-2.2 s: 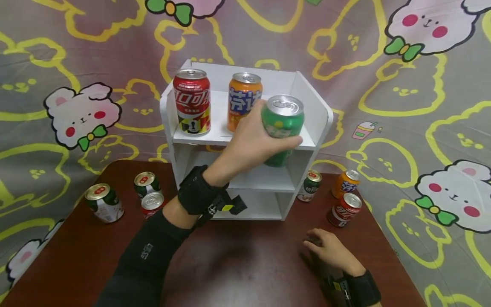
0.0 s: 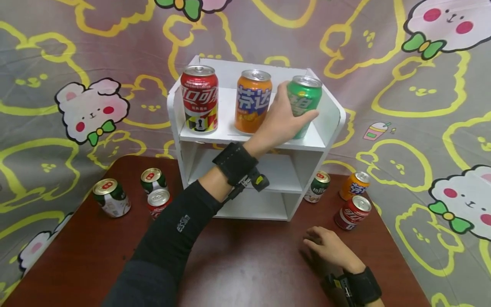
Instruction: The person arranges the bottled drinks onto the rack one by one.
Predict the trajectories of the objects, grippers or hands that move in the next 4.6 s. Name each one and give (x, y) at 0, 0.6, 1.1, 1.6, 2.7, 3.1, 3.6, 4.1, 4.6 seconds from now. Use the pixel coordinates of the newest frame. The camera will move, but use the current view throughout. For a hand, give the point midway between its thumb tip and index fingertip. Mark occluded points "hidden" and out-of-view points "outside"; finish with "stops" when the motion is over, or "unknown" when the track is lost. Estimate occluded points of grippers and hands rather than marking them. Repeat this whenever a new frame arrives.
left hand: (305, 95) (299, 103) (296, 109) (299, 108) (296, 111) (296, 112) (296, 113) (292, 141) (265, 194)

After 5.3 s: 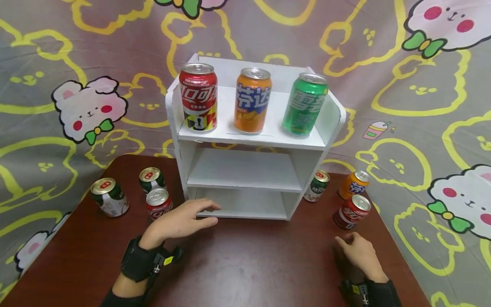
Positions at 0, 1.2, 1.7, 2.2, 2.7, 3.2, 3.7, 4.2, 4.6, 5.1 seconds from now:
red Coca-Cola can: (352, 211) (354, 211) (354, 210) (351, 208) (350, 209) (335, 215) (313, 204) (288, 187) (280, 175) (273, 170)
left hand: (220, 215) (215, 219) (215, 219) (214, 218) (210, 215) (210, 216) (209, 216) (211, 218) stops
right hand: (341, 239) (357, 204) (355, 204) (352, 202) (351, 202) (333, 205) (312, 198) (286, 182) (277, 169) (272, 157)

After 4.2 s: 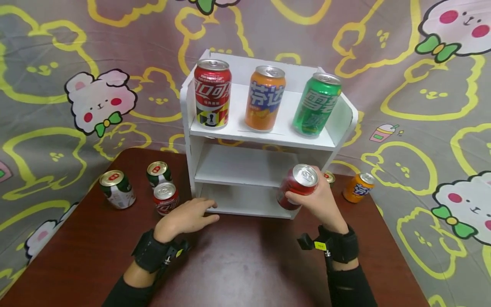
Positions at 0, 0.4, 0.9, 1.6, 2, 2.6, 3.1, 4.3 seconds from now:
red Coca-Cola can: (297, 187) (289, 174) (282, 169) (275, 166) (265, 165) (248, 163) (238, 161) (231, 160)
right hand: (294, 181) (286, 168) (280, 156) (269, 166) (257, 167) (241, 165) (231, 164) (227, 163)

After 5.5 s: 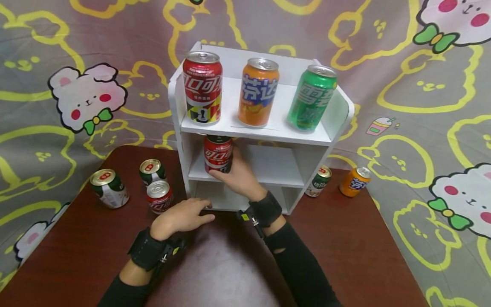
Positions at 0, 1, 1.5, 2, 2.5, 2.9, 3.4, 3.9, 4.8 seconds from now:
red Coca-Cola can: (218, 155) (211, 153) (210, 154) (207, 153) stops
left hand: (212, 214) (211, 213) (210, 214) (211, 213) (211, 213) (212, 214) (213, 219) (201, 225) (160, 195)
right hand: (217, 156) (210, 154) (210, 156) (209, 157) (207, 157) (216, 165) (255, 200) (274, 218) (287, 225)

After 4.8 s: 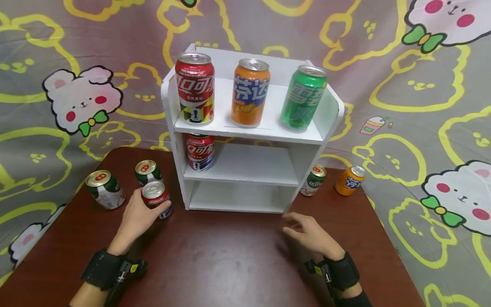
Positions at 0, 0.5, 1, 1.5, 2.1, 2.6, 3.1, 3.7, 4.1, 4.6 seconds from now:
red Coca-Cola can: (157, 199) (158, 199) (157, 197) (153, 200) (166, 207) (207, 200) (235, 173) (243, 163) (244, 161) (243, 159)
left hand: (155, 195) (159, 187) (157, 187) (155, 189) (172, 196) (214, 190) (242, 160) (247, 150) (249, 149) (248, 146)
right hand: (282, 224) (284, 224) (288, 225) (287, 226) (287, 226) (289, 225) stops

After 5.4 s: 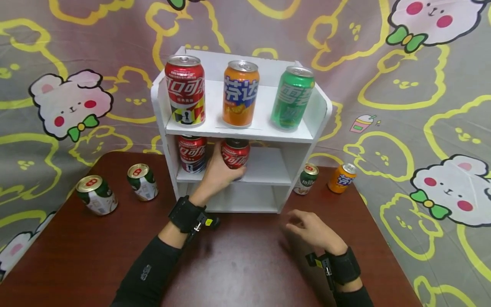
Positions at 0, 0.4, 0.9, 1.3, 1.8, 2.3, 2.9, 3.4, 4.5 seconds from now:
left hand: (236, 152) (236, 149) (233, 154) (233, 153) (231, 158) (224, 182) (195, 218) (150, 202) (141, 170)

